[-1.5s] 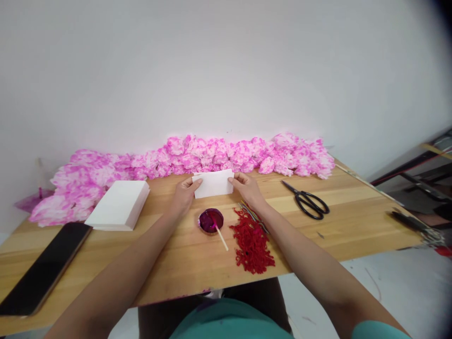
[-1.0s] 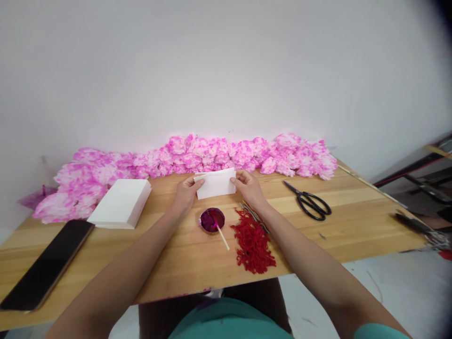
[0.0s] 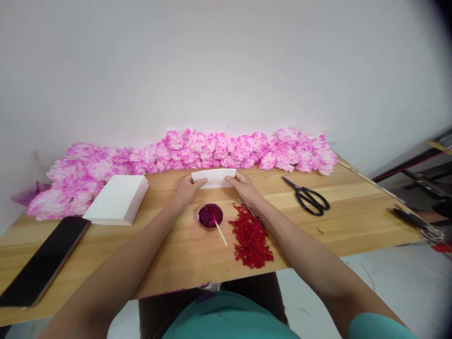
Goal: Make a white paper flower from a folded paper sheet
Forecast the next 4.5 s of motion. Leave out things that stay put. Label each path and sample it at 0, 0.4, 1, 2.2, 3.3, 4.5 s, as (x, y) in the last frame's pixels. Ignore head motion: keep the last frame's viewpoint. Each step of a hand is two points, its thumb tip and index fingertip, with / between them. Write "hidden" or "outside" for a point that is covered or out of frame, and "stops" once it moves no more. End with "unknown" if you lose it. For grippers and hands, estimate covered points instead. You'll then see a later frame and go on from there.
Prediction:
white paper sheet: (214, 178) (214, 178) (213, 180) (213, 182) (212, 163) (213, 178)
left hand: (209, 179)/(205, 177) (207, 178)/(205, 174) (208, 179)/(206, 175) (206, 176)/(205, 175) (201, 170)/(203, 173) (200, 183)/(205, 181)
right hand: (226, 178)/(221, 172) (230, 183)/(223, 165) (228, 182)/(222, 166) (230, 175)/(227, 164) (221, 167)/(221, 170) (225, 186)/(223, 188)

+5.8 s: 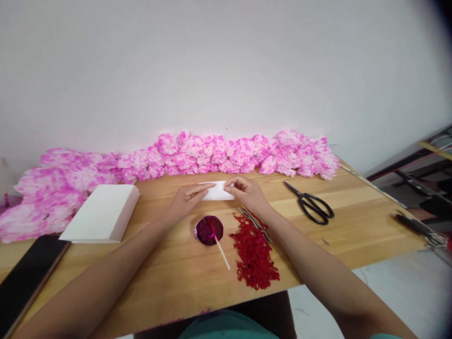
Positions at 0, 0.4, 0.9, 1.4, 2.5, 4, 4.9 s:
white paper sheet: (218, 190) (217, 192) (217, 192) (217, 191) (214, 201) stops
left hand: (207, 191)/(214, 187) (207, 188)/(213, 182) (206, 189)/(211, 183) (207, 186)/(211, 186) (202, 184)/(201, 188) (200, 187)/(195, 191) (199, 186)/(197, 190)

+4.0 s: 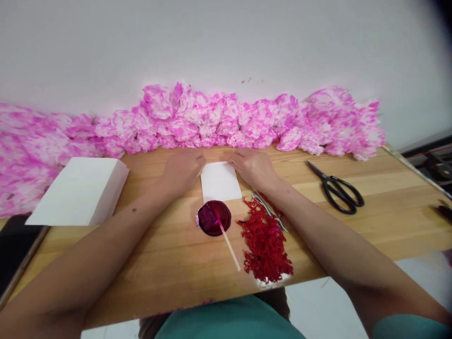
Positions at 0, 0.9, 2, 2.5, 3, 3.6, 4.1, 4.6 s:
left hand: (203, 164)/(197, 169) (201, 163)/(199, 168) (206, 166)/(208, 161) (210, 166)/(211, 167) (200, 157)/(205, 153) (203, 156)/(206, 142) (216, 165)/(213, 167) (207, 165)/(205, 168)
right hand: (231, 161)/(233, 164) (232, 161)/(229, 161) (230, 163)/(225, 157) (228, 164)/(223, 163) (228, 160)/(226, 161) (226, 162)/(224, 162) (223, 166)/(221, 166) (228, 165)/(223, 163)

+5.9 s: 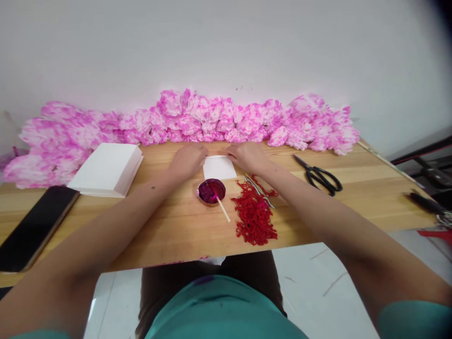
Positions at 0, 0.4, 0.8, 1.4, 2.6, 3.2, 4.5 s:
right hand: (230, 154)/(230, 156) (230, 155)/(231, 157) (231, 156)/(233, 159) (232, 155)/(229, 157) (229, 158)/(223, 159) (224, 162)/(220, 159) (223, 159)/(222, 161)

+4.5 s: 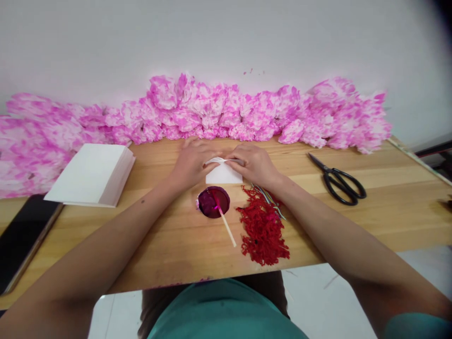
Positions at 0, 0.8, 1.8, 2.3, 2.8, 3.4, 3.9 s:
left hand: (221, 163)/(222, 157) (211, 157)/(210, 160) (211, 158)/(207, 163) (209, 158)/(204, 164) unknown
right hand: (227, 162)/(224, 162) (233, 156)/(228, 156) (233, 156)/(230, 154) (234, 156)/(233, 157) (235, 158)/(233, 161) (232, 159)/(228, 163) (233, 160)/(233, 166)

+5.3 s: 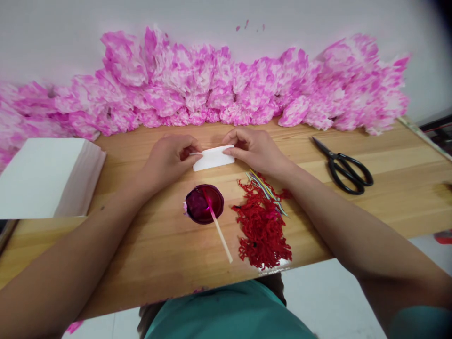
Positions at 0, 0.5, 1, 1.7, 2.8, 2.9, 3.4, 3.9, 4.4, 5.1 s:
white paper sheet: (214, 157) (212, 157) (212, 157) (212, 158) (214, 146) (213, 146) (212, 151) (209, 155) (212, 158) (214, 158)
left hand: (201, 155)/(200, 154) (201, 152)/(200, 153) (199, 154)/(195, 160) (199, 156)/(194, 165) (192, 146)/(198, 147) (192, 146)/(197, 147) (200, 151)/(199, 146) (211, 158)/(212, 150) (212, 157)/(208, 162) (213, 156)/(207, 162)
right hand: (225, 151)/(222, 148) (227, 150)/(224, 151) (224, 151)/(225, 153) (226, 153)/(227, 162) (233, 143)/(227, 145) (233, 145)/(226, 148) (225, 152)/(221, 144) (222, 156)/(218, 156) (214, 161)/(215, 159) (211, 165)/(210, 154)

